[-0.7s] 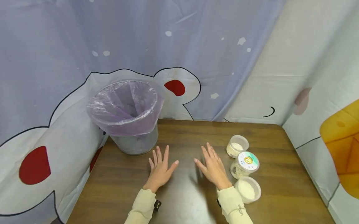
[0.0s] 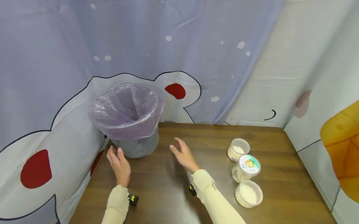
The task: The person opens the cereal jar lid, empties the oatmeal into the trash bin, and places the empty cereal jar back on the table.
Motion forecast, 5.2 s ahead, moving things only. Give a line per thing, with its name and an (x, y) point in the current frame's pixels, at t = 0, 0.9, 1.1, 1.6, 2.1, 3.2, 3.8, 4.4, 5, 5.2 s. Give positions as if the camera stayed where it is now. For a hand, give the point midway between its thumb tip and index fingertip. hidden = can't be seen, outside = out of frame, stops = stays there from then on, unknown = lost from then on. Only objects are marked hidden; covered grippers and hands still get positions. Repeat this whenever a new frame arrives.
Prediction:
gray trash bin with purple liner: (128, 121) (128, 121) (129, 121) (133, 125) (149, 131) (170, 137) (177, 135) (180, 138) (193, 141) (196, 141)
left hand: (116, 146) (108, 137) (109, 137) (113, 143) (128, 149) (144, 158) (146, 148) (150, 149) (161, 152) (164, 153)
right hand: (171, 141) (152, 131) (151, 133) (155, 141) (169, 149) (191, 160) (202, 149) (206, 149) (219, 152) (222, 152)

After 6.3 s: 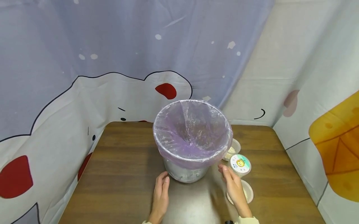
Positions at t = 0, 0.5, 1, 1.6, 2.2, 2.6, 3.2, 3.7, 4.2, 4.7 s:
clear plastic oatmeal jar: (240, 194) (240, 194) (237, 195) (235, 201) (221, 196) (203, 192) (194, 194) (190, 195) stops
clear round jar lid: (245, 191) (245, 191) (239, 191) (237, 197) (225, 192) (211, 190) (200, 192) stops
left hand: (166, 173) (188, 183) (190, 182) (190, 182) (194, 187) (198, 192) stops
right hand: (219, 165) (226, 178) (230, 183) (231, 191) (220, 185) (206, 182) (195, 182) (193, 175) (192, 176) (192, 179)

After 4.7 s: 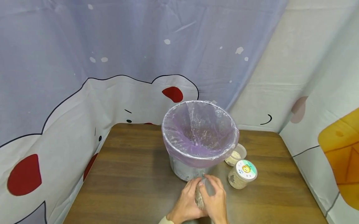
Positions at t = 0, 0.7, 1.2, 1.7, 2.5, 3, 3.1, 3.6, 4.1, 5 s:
clear plastic oatmeal jar: (199, 195) (197, 195) (198, 196) (197, 194) (196, 197) (194, 202) (194, 202) (196, 202) (196, 198) (193, 201)
clear round jar lid: (207, 190) (206, 190) (207, 190) (206, 189) (205, 192) (203, 195) (203, 195) (205, 196) (205, 192) (202, 196)
left hand: (205, 191) (202, 191) (202, 192) (202, 190) (201, 194) (198, 196) (199, 198) (200, 199) (202, 196) (200, 198)
right hand: (199, 178) (197, 181) (199, 180) (199, 176) (195, 182) (192, 186) (192, 186) (198, 180) (197, 179) (191, 189)

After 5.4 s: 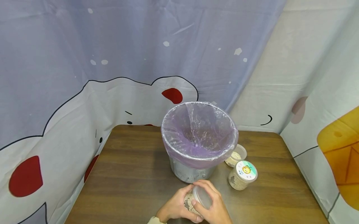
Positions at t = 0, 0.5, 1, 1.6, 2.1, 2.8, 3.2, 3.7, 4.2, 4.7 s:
clear plastic oatmeal jar: (193, 202) (196, 202) (195, 200) (192, 201) (192, 201) (189, 199) (187, 196) (187, 195) (186, 193) (185, 190)
clear round jar lid: (203, 197) (205, 195) (203, 193) (203, 197) (203, 198) (208, 197) (212, 197) (215, 198) (218, 199) (221, 200)
left hand: (200, 200) (201, 199) (200, 197) (197, 199) (197, 199) (192, 197) (188, 195) (187, 191) (187, 190) (186, 188)
right hand: (191, 190) (195, 182) (195, 182) (192, 192) (192, 193) (196, 192) (199, 192) (204, 193) (207, 193) (210, 194)

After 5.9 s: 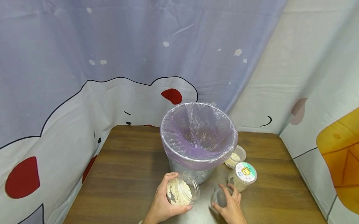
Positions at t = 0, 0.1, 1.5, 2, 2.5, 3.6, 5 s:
clear plastic oatmeal jar: (182, 190) (182, 190) (181, 186) (181, 184) (179, 180) (174, 163) (170, 150)
left hand: (183, 189) (183, 189) (180, 184) (179, 182) (177, 179) (173, 163) (168, 150)
right hand: (213, 192) (213, 192) (213, 190) (213, 192) (214, 191) (218, 180) (235, 145)

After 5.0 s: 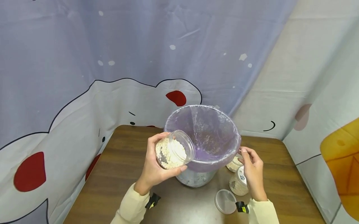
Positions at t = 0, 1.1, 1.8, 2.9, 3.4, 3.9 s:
clear plastic oatmeal jar: (174, 151) (176, 145) (176, 142) (177, 134) (178, 133) (180, 131)
left hand: (173, 150) (175, 145) (175, 142) (177, 135) (178, 133) (181, 131)
right hand: (238, 148) (235, 124) (227, 120) (229, 123) stops

